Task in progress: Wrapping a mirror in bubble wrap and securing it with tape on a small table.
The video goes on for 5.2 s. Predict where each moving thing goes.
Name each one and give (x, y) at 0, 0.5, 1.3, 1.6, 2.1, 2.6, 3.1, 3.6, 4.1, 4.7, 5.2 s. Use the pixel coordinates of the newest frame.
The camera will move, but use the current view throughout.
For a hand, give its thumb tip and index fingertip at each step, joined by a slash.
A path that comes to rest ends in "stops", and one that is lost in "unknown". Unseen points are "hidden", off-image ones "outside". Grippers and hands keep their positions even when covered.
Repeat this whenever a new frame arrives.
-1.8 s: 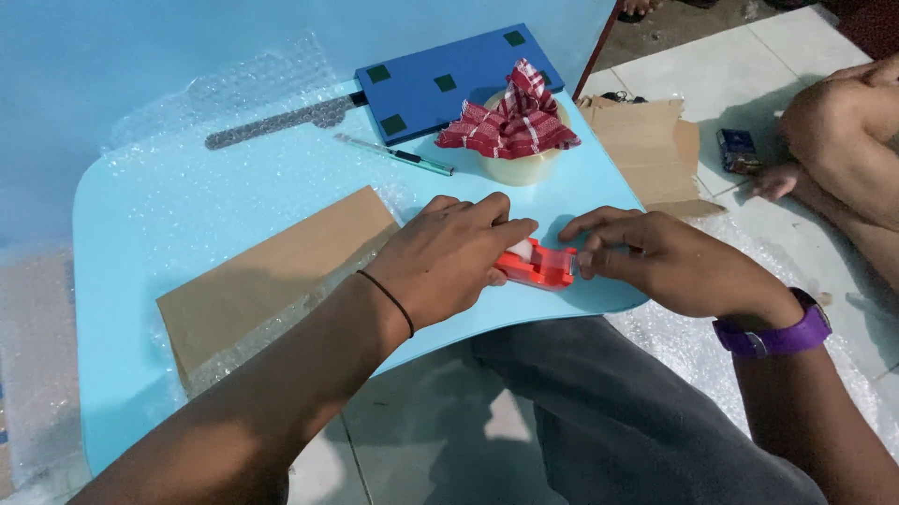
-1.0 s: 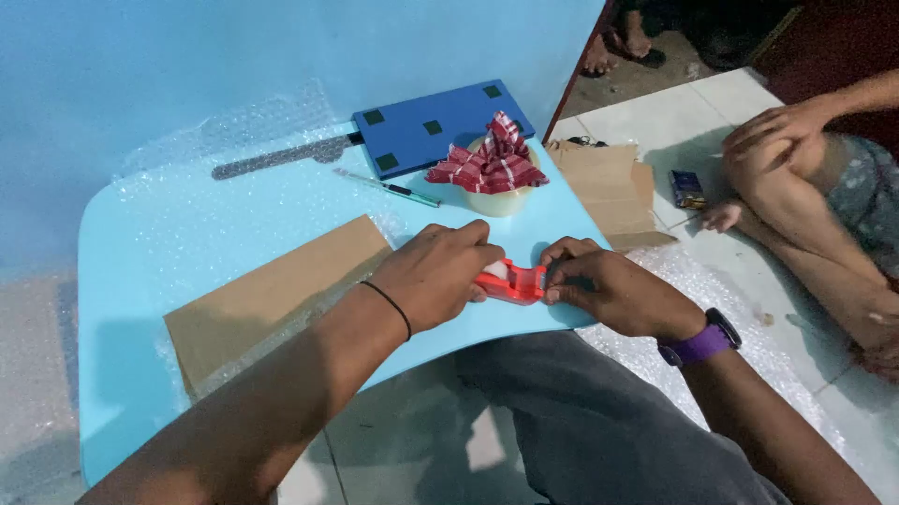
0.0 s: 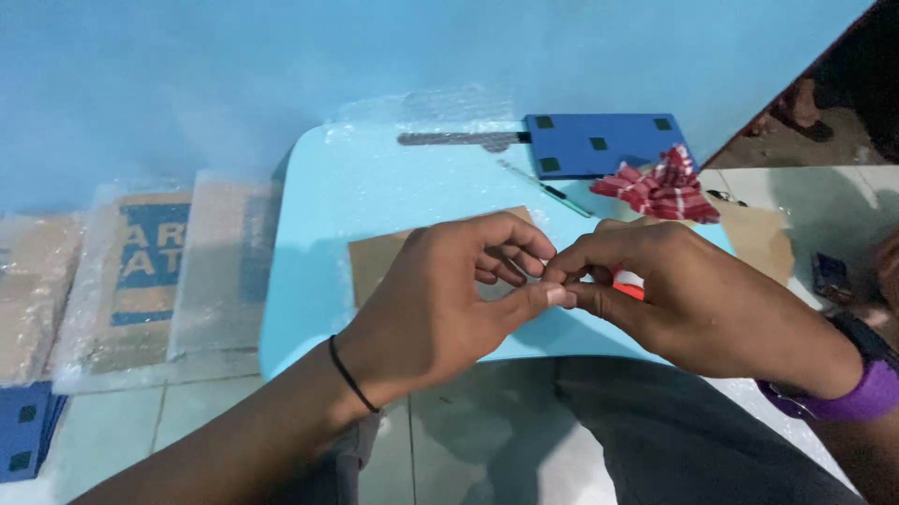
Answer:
mirror in brown cardboard: (386, 264) (386, 264) (386, 264) (386, 264) (463, 258) (448, 283) (465, 296) (461, 292) (476, 265) (460, 319) (456, 358)
bubble wrap sheet: (421, 189) (421, 189) (421, 189) (421, 189) (448, 189) (433, 191) (440, 190) (432, 184) (438, 190) (424, 239) (440, 252)
piece of clear tape: (549, 279) (509, 276) (524, 238) (587, 185) (612, 193) (443, 269) (401, 284) (402, 280) hidden hidden hidden
left hand: (567, 292)/(564, 268) (504, 272)/(507, 275) (514, 240)/(512, 263) (504, 270)/(496, 215) (492, 322)/(500, 287) (389, 316)/(385, 279) (385, 308)/(382, 283) (383, 306)/(380, 282) (380, 308)/(376, 282) (363, 283)/(366, 264) (352, 292)/(367, 259)
right hand: (560, 298)/(544, 295) (522, 288)/(511, 277) (538, 242)/(523, 208) (601, 193)/(592, 204) (643, 182)/(631, 222) (452, 266)/(458, 278) (413, 282)/(421, 290) (412, 282)/(408, 271) (422, 378)/(393, 299) (444, 395)/(409, 369) (462, 452)/(397, 346)

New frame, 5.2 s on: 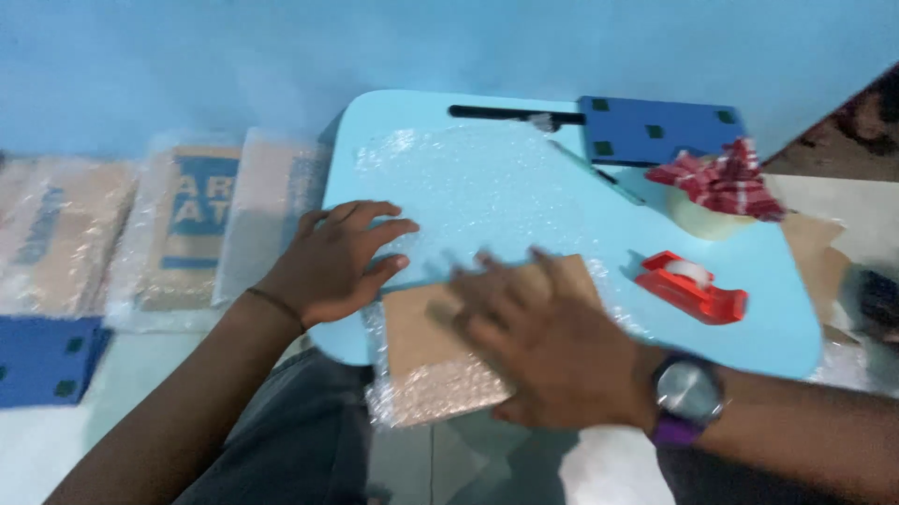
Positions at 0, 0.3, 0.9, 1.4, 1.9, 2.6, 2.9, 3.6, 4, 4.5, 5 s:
mirror in brown cardboard: (485, 341) (482, 335) (481, 336) (475, 334) (462, 256) (483, 200) (478, 222) (485, 244) (491, 288) (492, 304) (494, 196)
bubble wrap sheet: (485, 231) (477, 237) (471, 235) (473, 232) (453, 196) (477, 190) (473, 212) (482, 226) (488, 267) (492, 280) (494, 199)
left hand: (399, 262)/(414, 231) (397, 260)/(413, 224) (390, 265)/(407, 217) (409, 262)/(431, 221) (453, 293)/(471, 231) (387, 146)/(395, 146) (382, 165)/(374, 188) (407, 219)/(413, 190) (402, 370)/(443, 283) (418, 379)/(444, 290) (417, 199)/(439, 160)
right hand: (496, 429)/(443, 317) (502, 417)/(473, 281) (511, 416)/(451, 287) (515, 402)/(452, 290) (488, 270)/(479, 241) (563, 170)/(548, 143) (548, 173)/(530, 160) (504, 340)/(480, 247) (544, 351)/(499, 296) (545, 366)/(505, 306) (533, 157)/(520, 139)

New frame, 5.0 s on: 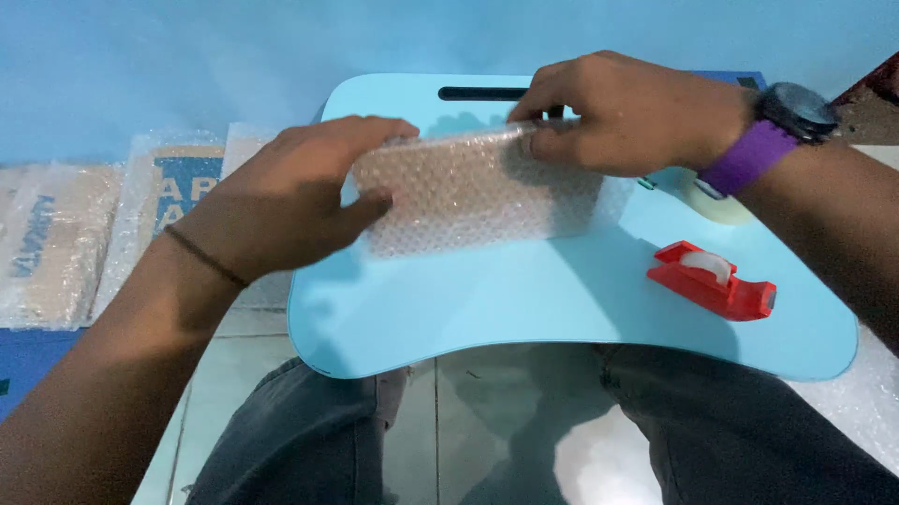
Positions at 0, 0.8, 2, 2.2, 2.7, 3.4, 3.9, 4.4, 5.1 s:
mirror in brown cardboard: (480, 189) (466, 245) (470, 285) (460, 296) (468, 284) (464, 287) (466, 285) (476, 289) (485, 304)
bubble wrap sheet: (480, 192) (466, 245) (466, 285) (457, 296) (464, 284) (460, 287) (463, 285) (473, 289) (485, 304)
left hand: (395, 196)/(418, 151) (462, 320)/(463, 222) (423, 292)/(433, 216) (431, 295)/(436, 229) (421, 207)/(435, 216) (432, 216)/(432, 209) (432, 255)/(440, 242) (442, 250)/(442, 245) (460, 321)/(460, 303)
right hand: (525, 141)/(512, 121) (479, 302)/(469, 215) (473, 211)/(462, 189) (478, 263)/(446, 229) (464, 196)/(443, 186) (451, 210)/(438, 181) (480, 252)/(469, 239) (474, 248)/(467, 236) (494, 259)/(461, 238)

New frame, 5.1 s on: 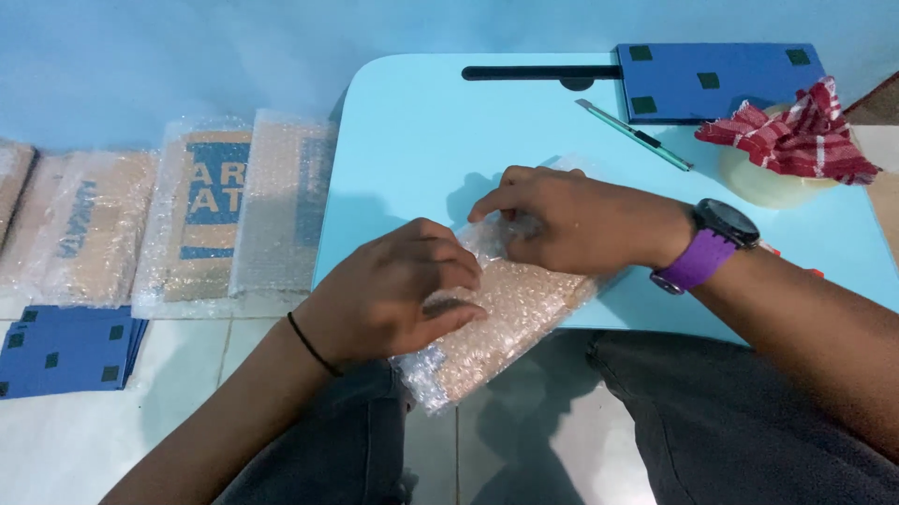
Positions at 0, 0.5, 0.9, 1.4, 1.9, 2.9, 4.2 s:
left hand: (476, 308)/(477, 290) (477, 319)/(477, 304) (476, 318)/(474, 300) (469, 266)/(472, 208) (470, 227)/(467, 239) (469, 237)/(478, 236) (476, 264)/(470, 224)
right hand: (513, 246)/(479, 225) (489, 236)/(473, 229) (503, 265)/(485, 240) (500, 227)/(485, 229) (491, 203)/(475, 194) (486, 220)/(481, 217) (487, 210)/(507, 208)

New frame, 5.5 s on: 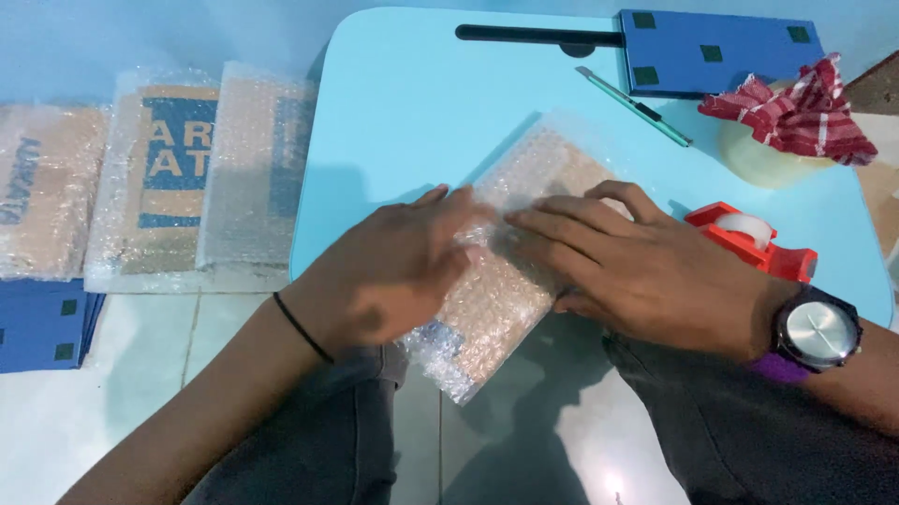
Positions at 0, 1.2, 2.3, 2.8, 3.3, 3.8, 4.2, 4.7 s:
mirror in brown cardboard: (506, 260) (514, 250) (523, 241) (524, 216) (540, 214) (672, 200) (541, 195) (535, 197)
bubble wrap sheet: (506, 260) (514, 250) (523, 244) (524, 216) (540, 214) (672, 200) (541, 200) (535, 202)
left hand: (465, 256)/(495, 216) (485, 316)/(488, 198) (468, 208)/(449, 183) (495, 196)/(467, 131) (478, 151)/(492, 117) (502, 196)/(540, 115) (449, 204)/(486, 206) (510, 251)/(506, 156)
right hand: (556, 310)/(520, 240) (527, 311)/(494, 227) (601, 215)/(588, 183) (619, 179)/(589, 147) (663, 127)/(591, 112) (746, 165)/(726, 121) (609, 215)/(606, 152) (572, 252)/(573, 198)

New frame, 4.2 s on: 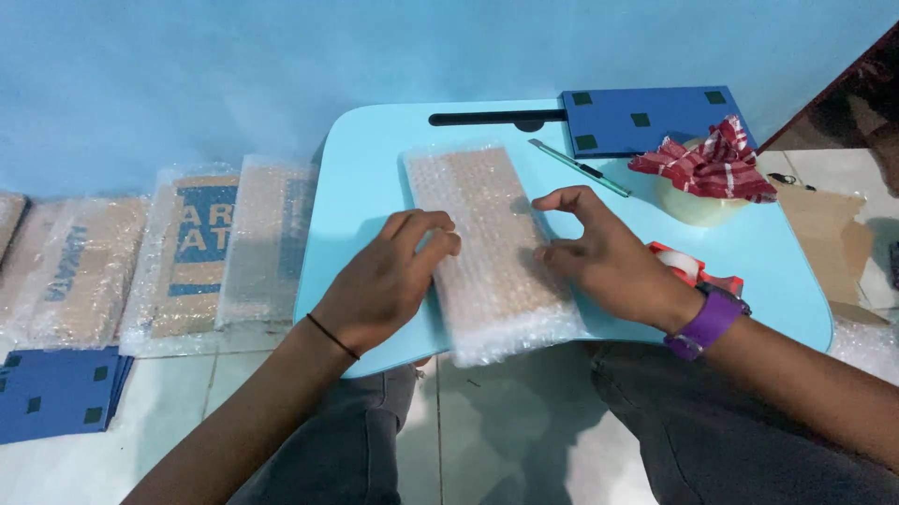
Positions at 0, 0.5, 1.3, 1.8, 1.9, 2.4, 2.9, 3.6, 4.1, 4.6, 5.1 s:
mirror in brown cardboard: (492, 245) (486, 248) (481, 249) (451, 201) (450, 203) (428, 239) (396, 248) (413, 250) (426, 252) (432, 204) (431, 200)
bubble wrap sheet: (492, 250) (487, 252) (481, 249) (451, 201) (450, 203) (428, 239) (396, 248) (413, 250) (426, 252) (432, 204) (431, 203)
left hand: (418, 258)/(447, 258) (468, 293)/(461, 217) (445, 213)/(456, 172) (442, 232)/(433, 190) (441, 234)/(433, 192) (389, 253)/(384, 209) (439, 271)/(435, 221) (448, 266)/(434, 218) (457, 272)/(440, 217) (427, 240)/(477, 202) (475, 313)/(474, 233)
right hand: (547, 258)/(542, 208) (519, 291)/(520, 246) (467, 347)/(434, 281) (478, 231)/(473, 186) (472, 224)/(471, 178) (537, 228)/(522, 203) (618, 235)/(608, 216) (874, 256)/(819, 219) (746, 330)/(716, 295) (668, 272)/(637, 237) (552, 265)/(560, 200)

